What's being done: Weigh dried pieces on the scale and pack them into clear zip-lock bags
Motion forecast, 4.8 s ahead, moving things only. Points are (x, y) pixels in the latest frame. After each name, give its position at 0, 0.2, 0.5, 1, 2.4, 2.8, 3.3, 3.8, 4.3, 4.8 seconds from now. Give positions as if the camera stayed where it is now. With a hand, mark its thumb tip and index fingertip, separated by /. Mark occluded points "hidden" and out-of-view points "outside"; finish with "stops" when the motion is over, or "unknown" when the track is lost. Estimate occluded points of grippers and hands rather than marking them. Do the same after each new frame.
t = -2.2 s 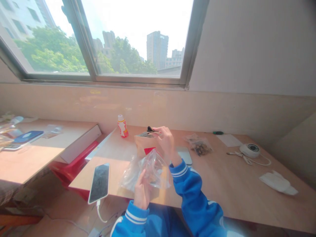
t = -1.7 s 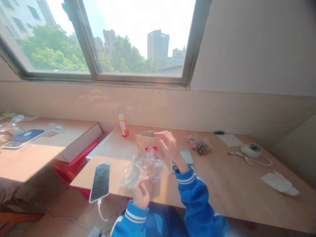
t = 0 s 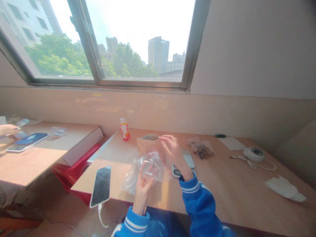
clear zip-lock bag: (151, 167) (152, 164) (163, 159) (163, 164) (141, 176) (138, 178) stops
clear zip-lock bag: (202, 150) (202, 150) (202, 150) (202, 150) (217, 165) (188, 154) (183, 164) (182, 164) (168, 183) (161, 173)
left hand: (153, 176)/(144, 162) (156, 176)/(146, 161) (158, 177)/(154, 162) (155, 164)/(152, 163) (142, 175)/(143, 172) (148, 166)/(151, 163) (127, 177)/(129, 171) (156, 174)/(153, 169) (167, 174)/(168, 178) (168, 174)/(170, 177)
right hand: (162, 143)/(159, 139) (163, 158)/(161, 154) (174, 152)/(173, 155) (175, 159)/(174, 162) (221, 165)/(222, 164) (198, 160)/(202, 157) (194, 163)/(196, 157) (193, 165)/(192, 159) (181, 190)/(176, 190) (171, 179)/(170, 177)

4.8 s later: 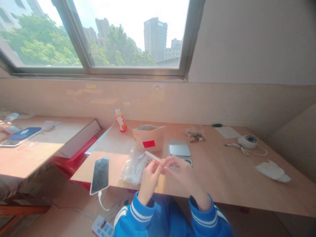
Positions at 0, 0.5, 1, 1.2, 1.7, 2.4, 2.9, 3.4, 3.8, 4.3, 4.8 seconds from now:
clear zip-lock bag: (156, 161) (158, 164) (182, 161) (173, 165) (159, 159) (157, 163) (155, 163) (155, 163) (153, 158) (148, 160) (150, 159)
dark dried pieces: hidden hidden hidden hidden hidden hidden hidden (166, 155) (168, 130) (149, 127) hidden
left hand: (163, 162)/(165, 165) (164, 165)/(167, 168) (162, 165)/(166, 173) (169, 174)/(165, 158) (162, 167)/(156, 156) (162, 169)/(158, 158) (162, 167)/(154, 157) (161, 165)/(154, 157) (156, 165)/(150, 157) (153, 164)/(147, 158) (152, 163)/(148, 156)
right hand: (165, 167)/(165, 165) (167, 164)/(165, 166) (193, 149)/(194, 149) (184, 150)/(183, 151) (169, 163)/(165, 157) (157, 169)/(155, 157) (160, 166)/(157, 158) (165, 157)/(161, 152) (166, 132)/(168, 128) (151, 129)/(146, 125) (155, 132)/(148, 125)

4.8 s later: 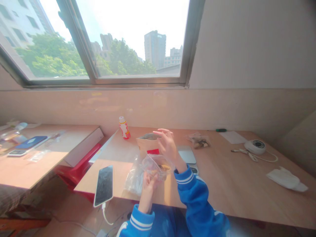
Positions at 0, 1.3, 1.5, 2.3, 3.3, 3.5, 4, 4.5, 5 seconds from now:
clear zip-lock bag: (156, 167) (157, 161) (156, 162) (156, 162) (153, 163) (153, 163) (152, 162) stops
tan and brown dried pieces: hidden hidden hidden (168, 152) (156, 129) (156, 130) hidden hidden hidden
left hand: (158, 172)/(153, 164) (158, 170)/(154, 161) (158, 172)/(155, 164) (154, 171)/(151, 162) (149, 171)/(147, 163) (149, 171)/(147, 163) (149, 175)/(145, 162) (154, 174)/(146, 161) (151, 173)/(143, 162)
right hand: (160, 140)/(153, 133) (166, 168)/(163, 163) (163, 174)/(160, 163) (169, 158)/(173, 149) (157, 134)/(160, 128) (156, 136)/(158, 129) (158, 138)/(153, 134) (159, 165)/(158, 164) (159, 167)/(159, 166)

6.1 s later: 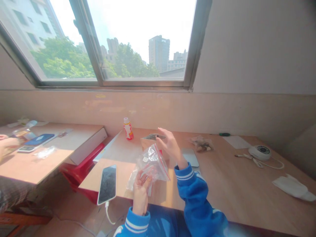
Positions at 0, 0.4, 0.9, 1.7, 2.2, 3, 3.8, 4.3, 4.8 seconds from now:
clear zip-lock bag: (154, 164) (164, 167) (166, 172) (146, 175) (142, 176) (138, 178) stops
clear zip-lock bag: (203, 145) (203, 145) (203, 145) (206, 145) (226, 156) (191, 180) (180, 178) (198, 178) (184, 180)
left hand: (151, 174)/(148, 166) (158, 178)/(157, 168) (159, 176)/(158, 171) (138, 173)/(136, 166) unknown
right hand: (158, 137)/(158, 130) (170, 153)/(167, 155) (172, 156)/(168, 155) (196, 149)/(193, 146) (227, 158)/(228, 153) (198, 182)/(193, 185) (184, 176)/(183, 179) (204, 164)/(203, 166) (193, 167)/(191, 170)

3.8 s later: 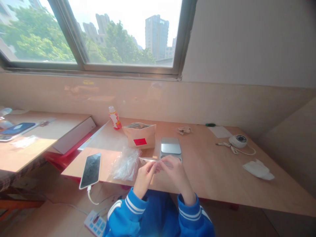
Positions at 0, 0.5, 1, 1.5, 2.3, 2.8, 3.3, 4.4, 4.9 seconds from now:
clear zip-lock bag: (153, 163) (169, 162) (154, 164) (147, 165) (143, 163) (138, 158) (132, 160) (131, 153) (128, 155)
tan and brown dried pieces: hidden hidden hidden hidden (154, 157) (151, 133) (136, 122) hidden hidden
left hand: (159, 163)/(161, 166) (169, 178)/(173, 186) (152, 170)/(151, 158) (151, 168)/(150, 162) (146, 166)/(145, 162) (138, 164)/(134, 161) (134, 164)/(131, 161) (133, 159)/(131, 155) (138, 158)/(136, 150)
right hand: (161, 161)/(160, 164) (180, 150)/(180, 153) (168, 153)/(167, 156) (157, 166)/(153, 158) (155, 158)/(154, 152) (151, 133)/(152, 127) (139, 123)/(138, 120) (142, 142)/(139, 142) (137, 155)/(136, 149)

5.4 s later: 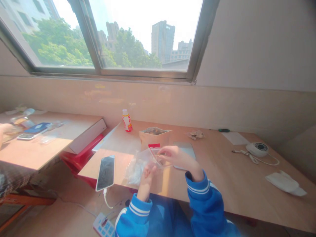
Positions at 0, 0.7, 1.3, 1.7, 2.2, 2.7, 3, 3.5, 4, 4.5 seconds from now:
clear zip-lock bag: (152, 162) (153, 158) (162, 161) (151, 157) (144, 160) (146, 161) (149, 161) (176, 165) (147, 167) (147, 167)
round dark dried piece: hidden hidden hidden (165, 154) (156, 129) (156, 129) hidden hidden hidden hidden
left hand: (154, 166)/(152, 162) (155, 169)/(151, 159) (158, 169)/(155, 163) (150, 167)/(148, 162) (139, 169)/(138, 165) (142, 168)/(140, 165) (147, 167)/(146, 164) (166, 172)/(163, 167) (139, 174)/(138, 168) (129, 169)/(133, 160)
right hand: (160, 155)/(158, 157) (163, 153)/(156, 152) (160, 164)/(158, 160) (167, 156)/(168, 155) (159, 128)/(159, 128) (159, 127)/(158, 123) (164, 145)/(164, 138) (184, 150)/(181, 149) (190, 140)/(187, 139) (199, 140)/(195, 138)

